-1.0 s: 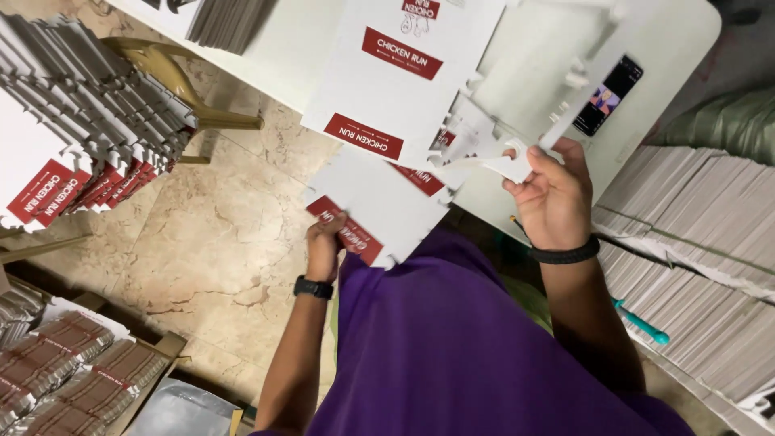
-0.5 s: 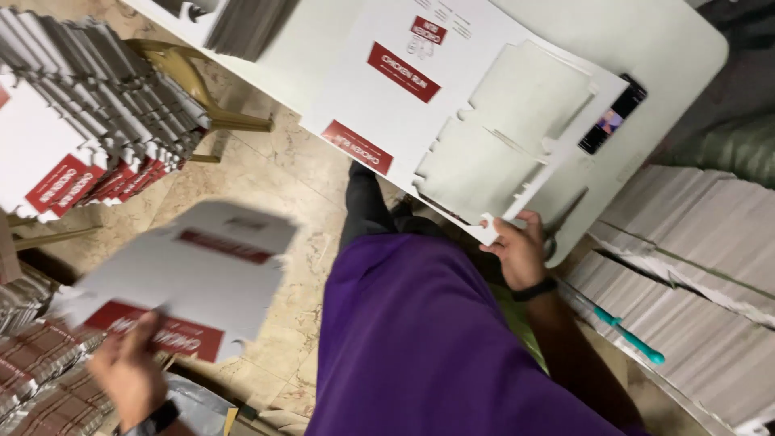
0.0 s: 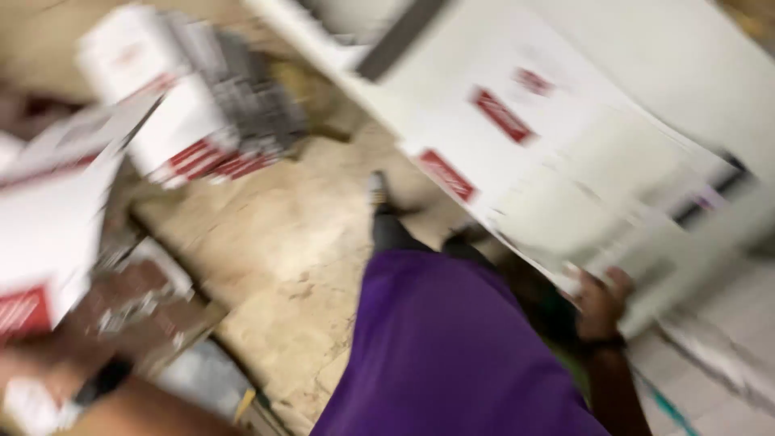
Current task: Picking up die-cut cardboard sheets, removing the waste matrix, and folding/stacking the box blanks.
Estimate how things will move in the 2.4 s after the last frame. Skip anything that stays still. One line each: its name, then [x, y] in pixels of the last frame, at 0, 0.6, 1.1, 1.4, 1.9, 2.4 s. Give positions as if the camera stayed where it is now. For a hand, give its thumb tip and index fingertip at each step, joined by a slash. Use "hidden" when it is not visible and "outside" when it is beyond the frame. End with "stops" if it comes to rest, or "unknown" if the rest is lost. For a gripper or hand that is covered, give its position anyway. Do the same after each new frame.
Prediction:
white Chicken Run box blank: [51, 212] [162, 99] [158, 96] [158, 96] [158, 96] hidden
large die-cut cardboard sheet with cutout: [551, 157] [543, 159] [543, 154] [546, 153] [522, 131] [521, 127]
left hand: [21, 273]/[5, 247] [168, 157]/[171, 162] [300, 176]/[300, 186] [431, 147]/[420, 165] [401, 152]/[386, 159] [403, 130]/[386, 127]
right hand: [576, 272]/[595, 267] [588, 261]/[618, 262] [562, 270]/[592, 272] [564, 273]/[579, 269] [571, 261]/[583, 253] [540, 267]/[558, 249]

